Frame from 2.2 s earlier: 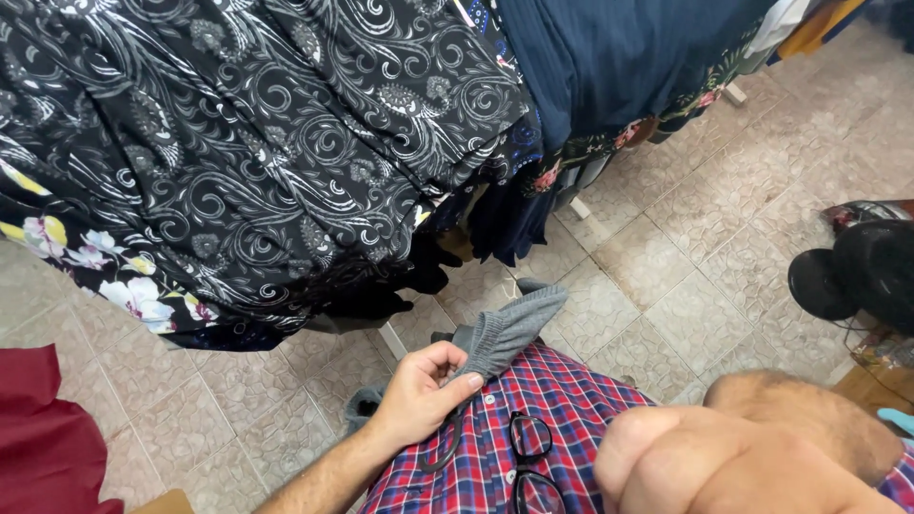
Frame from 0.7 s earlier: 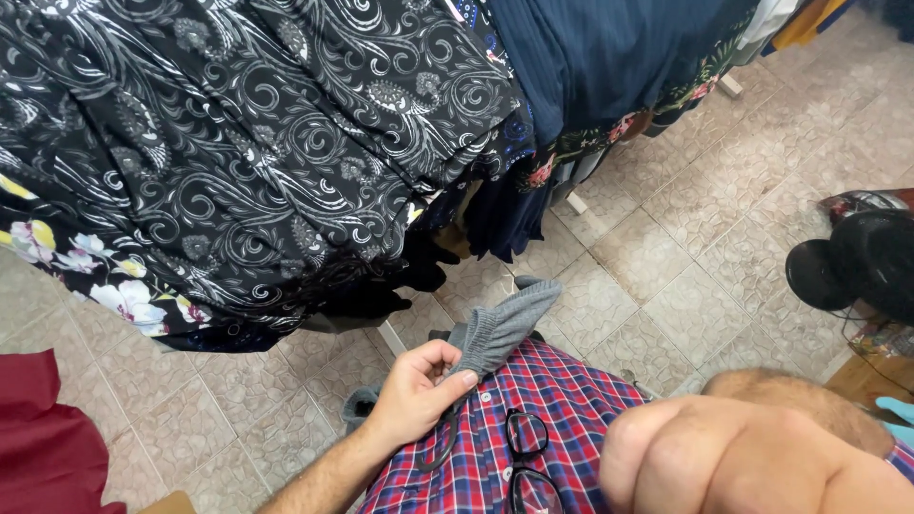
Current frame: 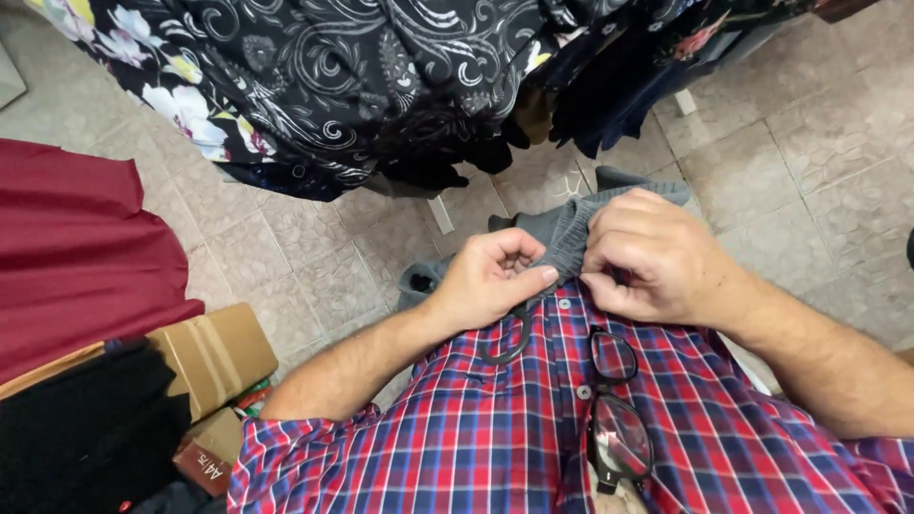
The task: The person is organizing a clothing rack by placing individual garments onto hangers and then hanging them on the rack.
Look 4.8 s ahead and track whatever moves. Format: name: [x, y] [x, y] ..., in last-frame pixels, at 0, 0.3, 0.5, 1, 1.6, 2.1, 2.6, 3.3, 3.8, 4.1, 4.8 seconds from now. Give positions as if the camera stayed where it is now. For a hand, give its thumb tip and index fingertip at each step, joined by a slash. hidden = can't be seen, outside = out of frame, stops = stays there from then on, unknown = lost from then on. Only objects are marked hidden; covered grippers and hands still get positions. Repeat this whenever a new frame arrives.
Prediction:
gray shorts: [560, 236] [556, 241] [565, 247] [571, 272] [594, 274] [602, 260] [596, 236] [585, 242] [580, 232] [553, 203] [592, 183]
black plastic hanger: [523, 317] [521, 317] [525, 320] [520, 323] [514, 317] [530, 306] [528, 282] [538, 290] [514, 264] [487, 237] [515, 258]
small metal pin: hidden hidden hidden [610, 261] [655, 239] [644, 203] [623, 175] [577, 136] [576, 128] hidden hidden
left hand: [556, 274]/[549, 260] [549, 265]/[548, 255] [557, 276]/[560, 264] [501, 331]/[554, 322] [538, 363]/[526, 330] [572, 334]/[559, 280] [561, 274]/[564, 261] [582, 315]/[565, 277] [553, 254]/[552, 244] [529, 225]/[529, 222] [550, 249]/[549, 241]
right hand: [580, 270]/[597, 276] [567, 279]/[583, 279] [581, 249]/[596, 249] [622, 259]/[630, 260] [671, 241]/[682, 241] [656, 201]/[669, 207] [639, 177]/[652, 184] [599, 137]/[612, 143] [597, 130]/[607, 134] [582, 225]/[590, 225] [560, 250]/[578, 238]

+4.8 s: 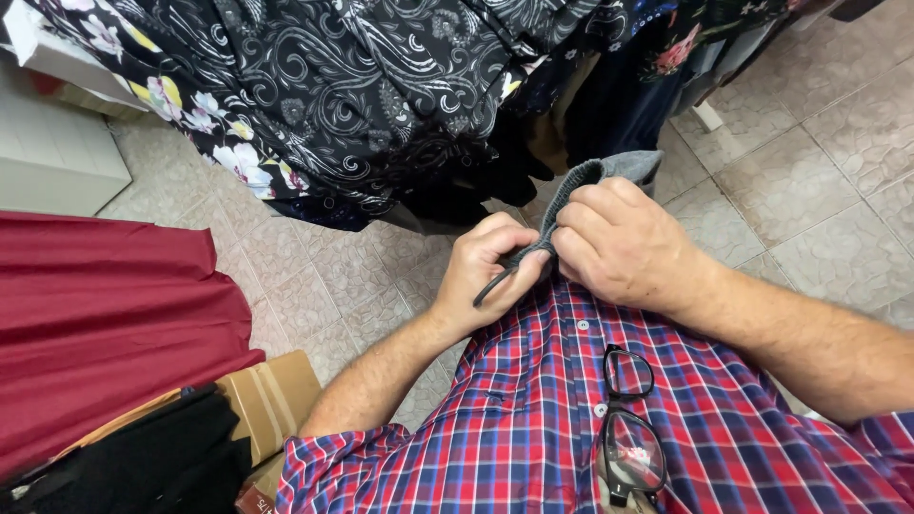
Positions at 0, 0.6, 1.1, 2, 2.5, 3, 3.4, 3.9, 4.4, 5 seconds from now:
gray shorts: [571, 188] [556, 229] [557, 226] [567, 217] [566, 222] [568, 222] [571, 213] [571, 236] [576, 232] [638, 170]
black plastic hanger: [514, 263] [512, 262] [509, 258] [515, 264] [519, 267] [517, 269] [515, 266] [519, 266] [552, 211] [660, 162]
left hand: [544, 251]/[543, 246] [550, 258]/[548, 235] [546, 252]/[545, 249] [546, 257]/[552, 251] [549, 260]/[556, 255] [552, 262]/[556, 257] [549, 257]/[556, 249] [553, 262]/[564, 246] [524, 265]/[521, 216] [513, 236]/[503, 181]
right hand: [547, 249]/[567, 238] [565, 239]/[576, 242] [567, 235]/[573, 238] [564, 233]/[564, 233] [568, 237]/[566, 239] [569, 252]/[564, 248] [575, 266]/[561, 248] [577, 268]/[557, 191] [649, 185]/[651, 180] [805, 150]/[823, 147]

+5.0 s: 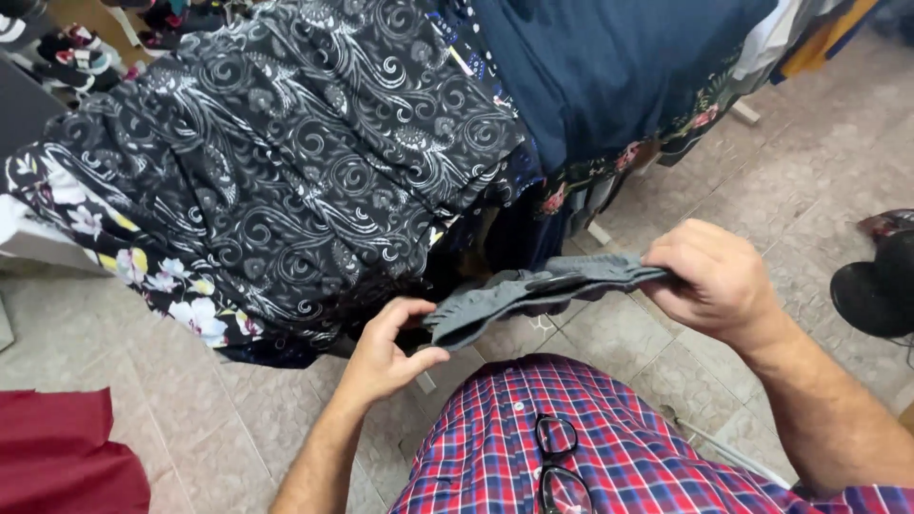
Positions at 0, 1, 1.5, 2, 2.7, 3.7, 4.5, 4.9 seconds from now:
gray shorts: [536, 290] outside outside outside stops
black plastic hanger: [550, 283] outside hidden hidden hidden hidden hidden hidden
black paisley shorts: [293, 164] [293, 164] [293, 164] [335, 158] [352, 157] [275, 175] [467, 246] [594, 322]
black plastic hanger: hidden hidden hidden hidden [139, 68] outside [531, 302] [631, 264]
left hand: [449, 353]/[435, 307] outside/[541, 2] [466, 65]/[442, 29] [169, 79]/[125, 102] [118, 97]/[102, 110] outside [376, 410]/[374, 377] [510, 333]/[506, 325]
right hand: [636, 268]/[646, 265] outside outside unknown

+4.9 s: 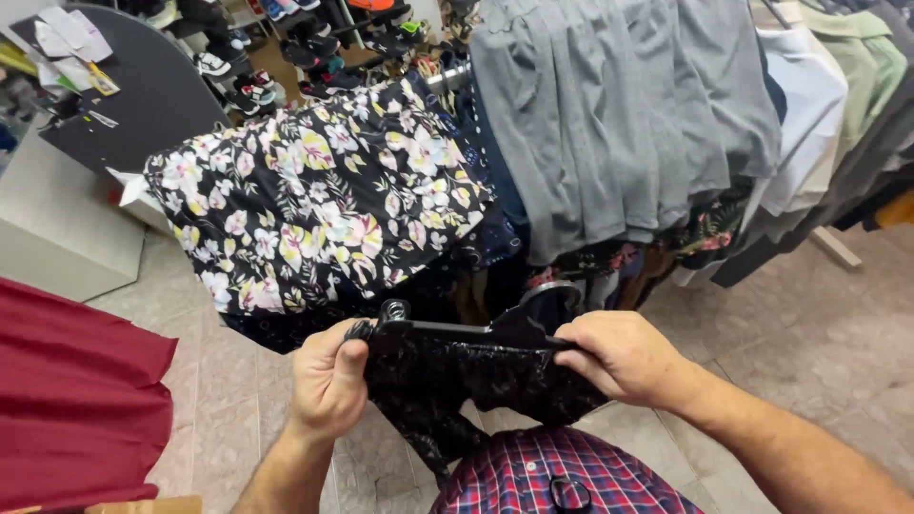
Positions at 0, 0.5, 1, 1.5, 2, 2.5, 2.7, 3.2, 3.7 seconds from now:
black paisley shorts: [471, 378] [443, 423] [347, 472] [322, 489] [269, 471] [286, 411] [239, 387] [223, 320] [331, 208]
black plastic hanger: [500, 334] [583, 268] [445, 336] [633, 251] [412, 370] [520, 247] [511, 211] [484, 155] [421, 68]
left hand: [354, 345]/[379, 348] [300, 370]/[330, 375] [443, 480]/[448, 394] [403, 454]/[386, 465] [376, 445]/[389, 436] [306, 409]/[310, 357] [244, 349]/[226, 341] [194, 277]/[182, 271] [219, 151]/[211, 145]
right hand: [560, 361]/[554, 346] [602, 354]/[596, 340] [437, 404]/[443, 399] [527, 334]/[543, 348] [391, 433]/[402, 421] [490, 332]/[492, 309] [490, 301]/[494, 290] [470, 213]/[476, 209] [409, 96]/[419, 81]

